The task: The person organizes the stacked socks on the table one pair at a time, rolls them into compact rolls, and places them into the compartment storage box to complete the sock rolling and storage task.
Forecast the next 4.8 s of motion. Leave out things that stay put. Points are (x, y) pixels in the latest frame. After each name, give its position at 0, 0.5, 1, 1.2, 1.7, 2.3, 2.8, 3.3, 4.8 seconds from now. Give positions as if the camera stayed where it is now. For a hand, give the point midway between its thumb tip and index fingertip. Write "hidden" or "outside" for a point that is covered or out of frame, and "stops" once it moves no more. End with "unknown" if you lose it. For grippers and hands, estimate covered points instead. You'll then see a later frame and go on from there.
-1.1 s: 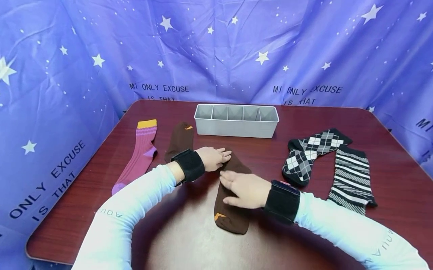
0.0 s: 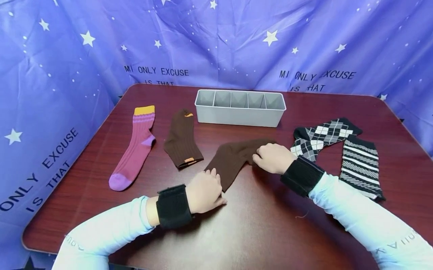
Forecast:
brown socks with orange tags: (234, 156) (240, 168) (241, 167) (241, 166) (242, 164) (242, 163) (242, 163) (243, 162) (245, 160)
left hand: (228, 190) (252, 212) (256, 210) (253, 211) (247, 204) (238, 209) (239, 202) (240, 189) (239, 186)
right hand: (265, 160) (249, 145) (246, 145) (246, 145) (258, 189) (264, 205) (263, 200) (260, 194) (258, 190)

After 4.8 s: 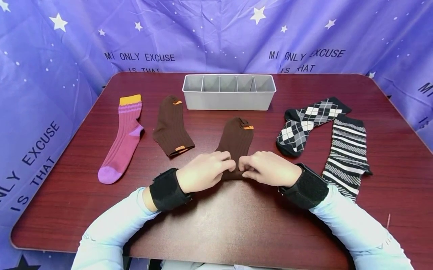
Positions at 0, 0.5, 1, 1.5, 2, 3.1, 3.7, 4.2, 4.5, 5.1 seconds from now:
brown socks with orange tags: (236, 146) (236, 146) (235, 144) (237, 146) (236, 144) (239, 154) (237, 164) (237, 161) (238, 165) (234, 171)
left hand: (231, 173) (231, 176) (230, 170) (234, 168) (233, 168) (238, 170) (234, 176) (241, 174) (240, 169) (233, 166)
right hand: (250, 175) (250, 170) (244, 175) (246, 169) (247, 166) (253, 166) (249, 174) (250, 170) (249, 167) (244, 160)

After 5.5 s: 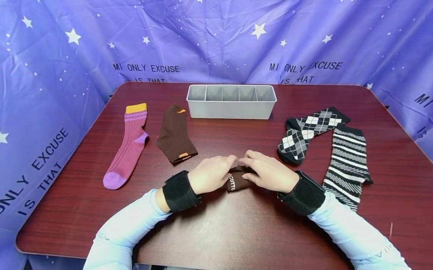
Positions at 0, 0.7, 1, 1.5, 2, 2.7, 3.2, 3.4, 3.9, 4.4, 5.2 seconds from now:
brown socks with orange tags: (237, 178) (240, 182) (239, 182) (240, 179) (246, 181) (209, 100) (204, 87) (205, 88) hidden hidden (198, 96)
brown socks with orange tags: (175, 135) (175, 135) (175, 135) (175, 135) (175, 135) (175, 135) (175, 135) (175, 135) (175, 135) (175, 135) (181, 126)
left hand: (237, 170) (239, 176) (239, 177) (246, 178) (247, 182) (212, 103) (205, 86) (205, 87) (205, 91) (206, 94) (188, 131)
right hand: (247, 171) (249, 180) (248, 179) (249, 178) (270, 87) (277, 90) (278, 90) (278, 89) (278, 90) (278, 90) (268, 103)

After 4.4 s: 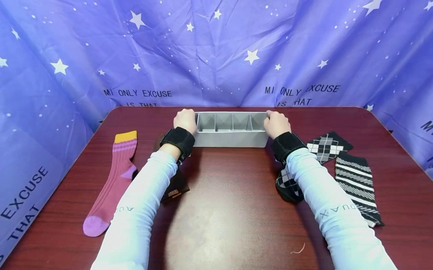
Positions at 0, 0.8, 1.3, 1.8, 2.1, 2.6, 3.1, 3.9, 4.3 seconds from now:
brown socks with orange tags: (177, 185) (168, 167) (179, 172) (218, 189) (234, 191) (236, 191) (234, 191) (235, 186) (234, 186)
left hand: (198, 119) (178, 161) (196, 183) (236, 207) (252, 210) (241, 226) (233, 233) (235, 222) (233, 225)
right hand: (273, 114) (262, 132) (243, 168) (236, 188) (245, 188) (253, 197) (258, 238) (251, 222) (251, 220)

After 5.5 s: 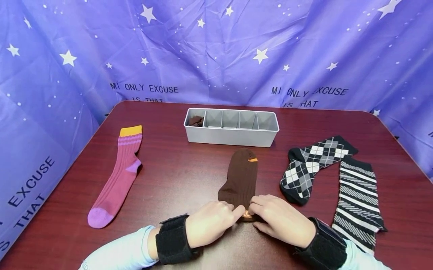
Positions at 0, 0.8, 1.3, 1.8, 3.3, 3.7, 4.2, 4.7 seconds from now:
brown socks with orange tags: (240, 184) (246, 191) (246, 191) (242, 188) (240, 195) (243, 192) (246, 193) (242, 201)
right hand: (260, 221) (257, 215) (255, 222) (257, 212) (259, 212) (263, 209) (259, 203) (256, 217)

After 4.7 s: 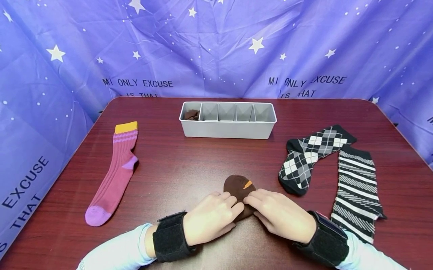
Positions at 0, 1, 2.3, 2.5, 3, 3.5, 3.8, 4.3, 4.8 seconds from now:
brown socks with orange tags: (240, 195) (241, 201) (242, 205) (242, 208) (245, 212) (247, 221) (247, 228) (245, 232) (243, 233)
left hand: (240, 218) (243, 210) (240, 215) (239, 216) (239, 213) (241, 218) (241, 229) (238, 228) (237, 231)
right hand: (254, 210) (253, 208) (256, 215) (257, 217) (254, 217) (254, 227) (252, 235) (250, 221) (279, 97)

